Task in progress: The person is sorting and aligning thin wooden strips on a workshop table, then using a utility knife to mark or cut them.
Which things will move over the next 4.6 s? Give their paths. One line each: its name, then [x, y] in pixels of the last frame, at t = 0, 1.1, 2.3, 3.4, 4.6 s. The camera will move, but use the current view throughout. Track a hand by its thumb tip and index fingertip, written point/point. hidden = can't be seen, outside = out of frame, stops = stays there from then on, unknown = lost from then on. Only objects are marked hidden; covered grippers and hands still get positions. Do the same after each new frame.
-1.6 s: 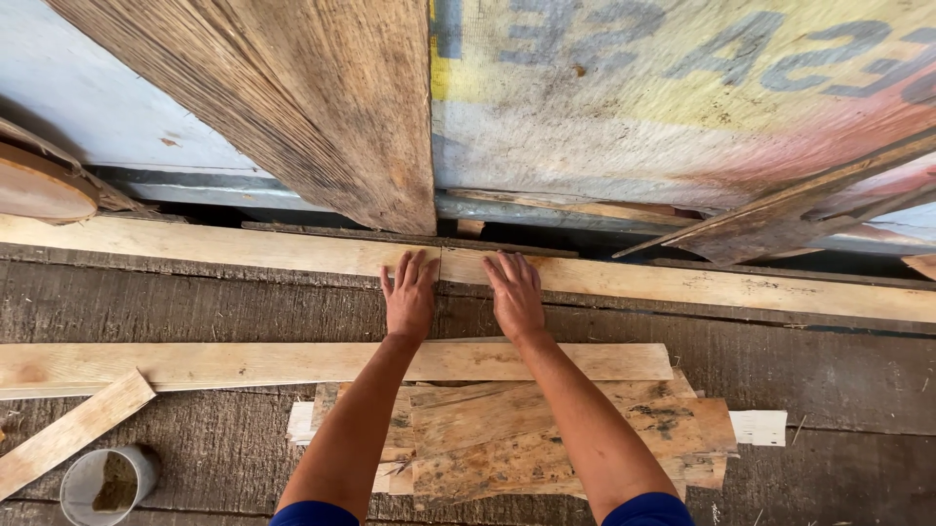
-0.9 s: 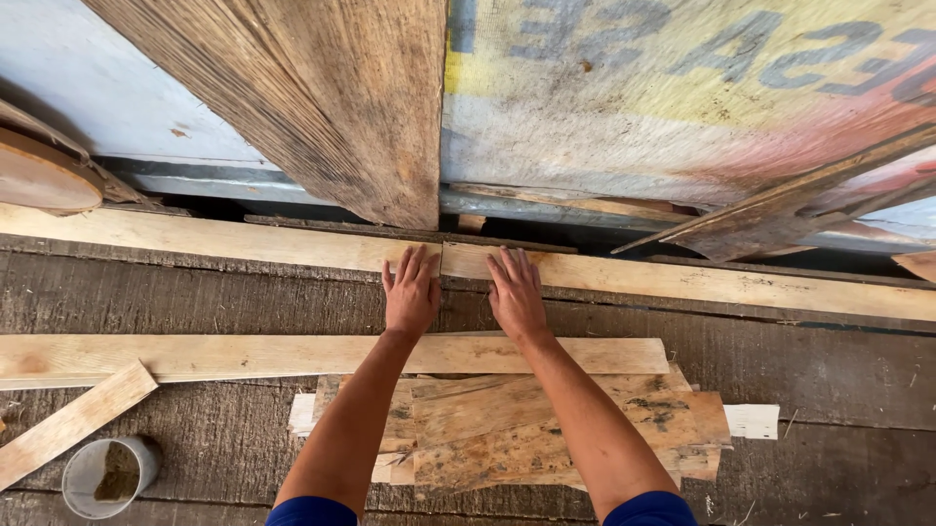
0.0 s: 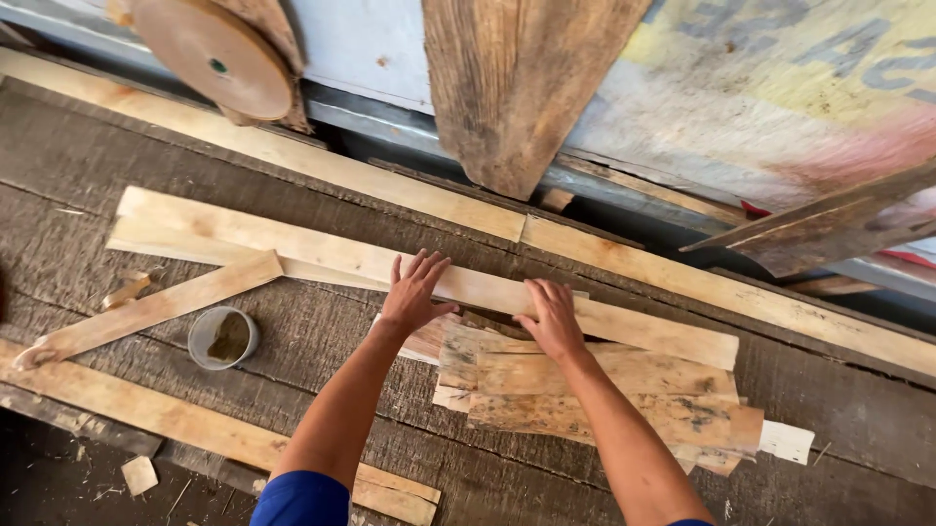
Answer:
long pale wooden strip: [431, 278] [477, 346] [499, 494] outside outside
left hand: [456, 308]/[446, 258] [487, 378]/[487, 321] [416, 496]/[423, 442] outside/[553, 518] outside/[557, 515]
right hand: [514, 317]/[529, 277] [519, 391]/[541, 341] outside/[569, 503] outside outside

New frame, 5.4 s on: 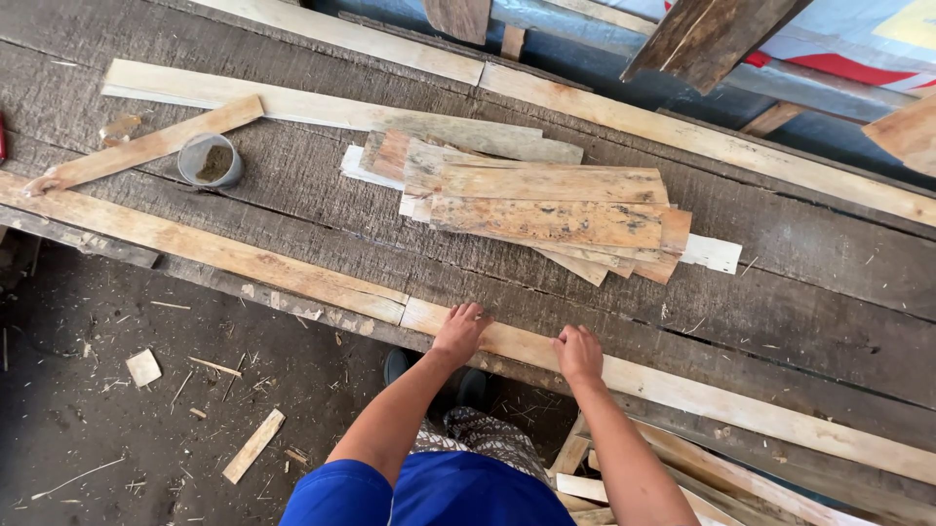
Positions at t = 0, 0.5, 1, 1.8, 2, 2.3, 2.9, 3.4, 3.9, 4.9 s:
long pale wooden strip: [665, 389] [663, 389] [643, 379] [600, 374] stops
long wooden strip with grey-stained end: [339, 113] [339, 113] [339, 113] [339, 113] [339, 113] [339, 113] [339, 113] [339, 113] [339, 113] [320, 125]
left hand: [482, 342]/[492, 318] [483, 340]/[489, 314] [480, 341]/[488, 315] [448, 310]/[451, 293] [389, 279]/[398, 268] [333, 260]/[330, 231] [329, 261]/[324, 236] [336, 251]/[330, 235] [324, 214]/[319, 207] [282, 132]/[283, 93]
right hand: [550, 341]/[563, 343] [550, 340]/[562, 340] [550, 339]/[561, 338] [522, 326]/[537, 320] [469, 302]/[485, 284] [419, 285]/[438, 259] [418, 279]/[440, 260] [414, 269]/[439, 265] [390, 255]/[408, 247] [338, 144]/[347, 103]

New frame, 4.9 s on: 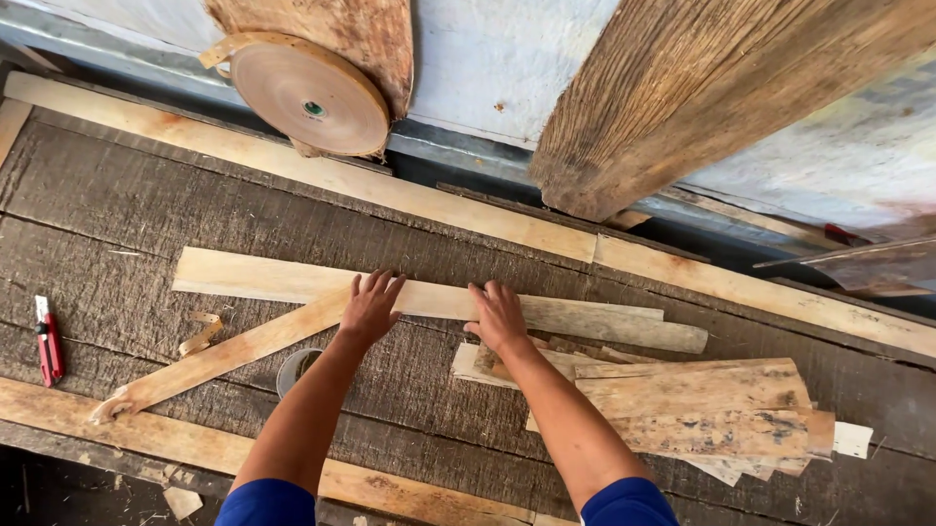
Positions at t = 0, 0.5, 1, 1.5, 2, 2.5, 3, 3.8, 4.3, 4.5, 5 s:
long wooden strip with grey-stained end: [436, 300] [449, 296] [488, 293] [535, 310] [540, 303] stops
bundle of short veneer strips: [680, 416] [680, 416] [680, 416] [680, 416] [688, 409] [676, 400] [675, 401] [664, 403] [664, 401] [663, 400] [668, 409]
left hand: [399, 315]/[401, 273] [394, 306]/[400, 263] [436, 305]/[441, 263] [506, 325]/[505, 291] [584, 401]/[583, 362] [601, 419]/[610, 363] [603, 409]/[616, 359] [588, 430]/[596, 397] [601, 416]/[599, 389] [594, 411]/[593, 387] [612, 415]/[608, 363]
right hand: [465, 332]/[473, 285] [483, 323]/[492, 287] [526, 321]/[532, 285] [578, 336]/[592, 297] [635, 395]/[655, 367] [642, 428]/[652, 359] [655, 419]/[664, 359] [657, 439]/[670, 414] [662, 429]/[678, 400] [656, 430]/[679, 368] [652, 437]/[679, 388]

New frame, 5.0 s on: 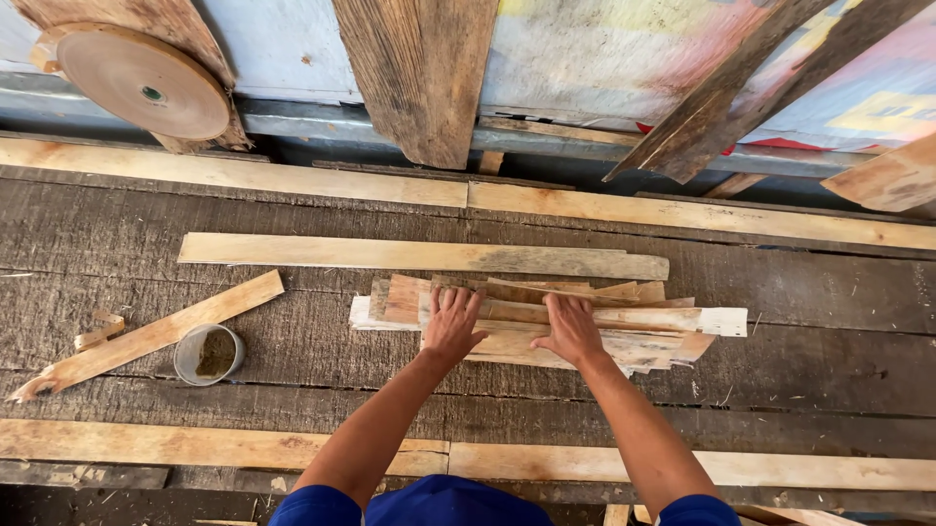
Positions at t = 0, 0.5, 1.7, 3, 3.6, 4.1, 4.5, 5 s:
bundle of short veneer strips: [553, 329] [553, 332] [556, 347] [328, 361] [218, 354] [179, 311] [93, 274] [60, 268]
left hand: [488, 337]/[477, 290] [486, 348]/[473, 304] [483, 360]/[476, 322] [284, 370]/[269, 331] [181, 364]/[166, 320] [126, 317]/[108, 271] [47, 280]/[24, 233] [26, 286]/[24, 245]
right hand: [530, 351]/[548, 302] [530, 357]/[542, 310] [529, 371]/[544, 327] [294, 374]/[329, 348] [175, 365]/[207, 322] [133, 314]/[164, 281] [38, 273]/[74, 240] [22, 260]/[47, 241]

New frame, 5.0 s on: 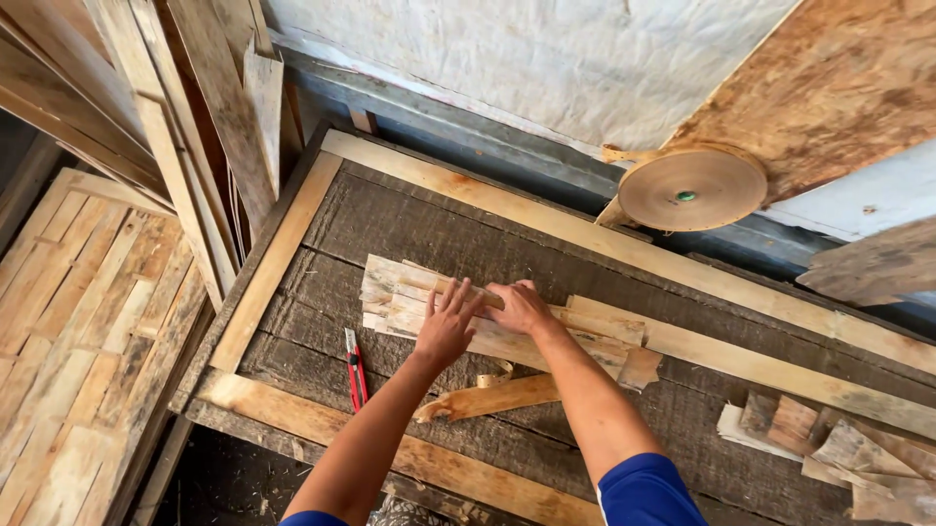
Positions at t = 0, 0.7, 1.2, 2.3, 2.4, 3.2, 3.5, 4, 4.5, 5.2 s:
bundle of short veneer strips: [500, 321] [500, 317] [500, 317] [500, 317] [500, 317] [500, 317] [513, 315] [505, 319] [497, 320] [527, 318]
small clear plastic cup: [609, 432] [609, 432] [609, 432] [659, 427] [675, 425] [697, 422] stops
left hand: [471, 333]/[479, 294] [499, 387]/[495, 386] [544, 378]/[541, 369] [634, 414]/[637, 397] [651, 416]/[653, 398] [580, 371]/[574, 369] [498, 343]/[484, 334] [440, 306]/[452, 290] [438, 318]/[452, 298] [433, 315]/[419, 273]
right hand: [478, 310]/[486, 290] [503, 361]/[500, 352] [549, 374]/[549, 366] [696, 409]/[692, 403] [717, 407]/[712, 401] [665, 368]/[674, 353] [540, 348]/[550, 317] [520, 342]/[536, 308] [517, 352]/[534, 324] [498, 355]/[515, 336]

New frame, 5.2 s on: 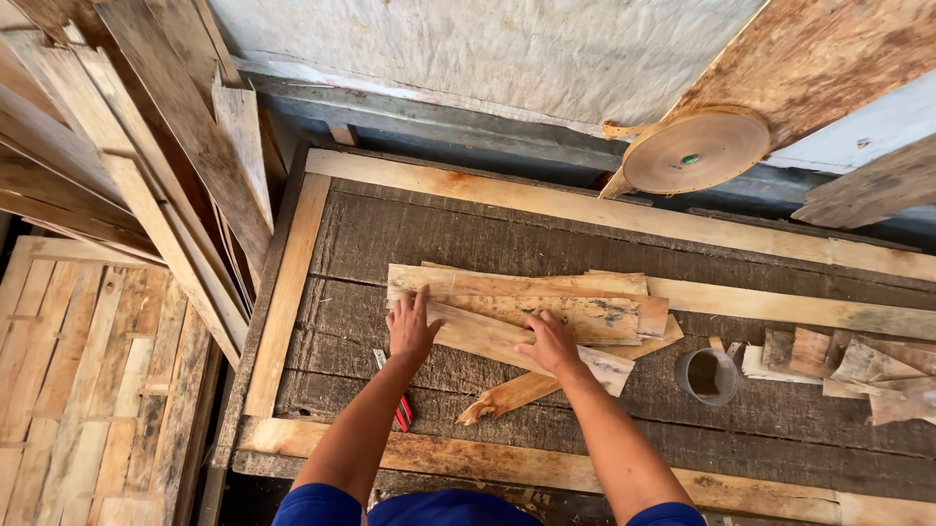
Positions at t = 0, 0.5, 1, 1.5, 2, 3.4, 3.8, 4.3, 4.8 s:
short veneer strip: [509, 343] [512, 321] [507, 293] [483, 289] [472, 285] [443, 238] [442, 236] [442, 228] [439, 227]
left hand: [445, 323]/[424, 283] [465, 301]/[448, 281] [475, 302]/[462, 285] [459, 282]/[457, 282] [453, 268]/[453, 268] [429, 253]/[421, 222] [427, 252]/[415, 224] [432, 246]/[416, 215] [431, 243]/[413, 212]
right hand: [515, 350]/[528, 328] [521, 312]/[519, 310] [507, 307]/[507, 309] [501, 326]/[501, 330] [488, 299]/[488, 260] [479, 237]/[483, 222] [503, 254]/[527, 235] [502, 251]/[525, 231] [499, 251]/[522, 229]

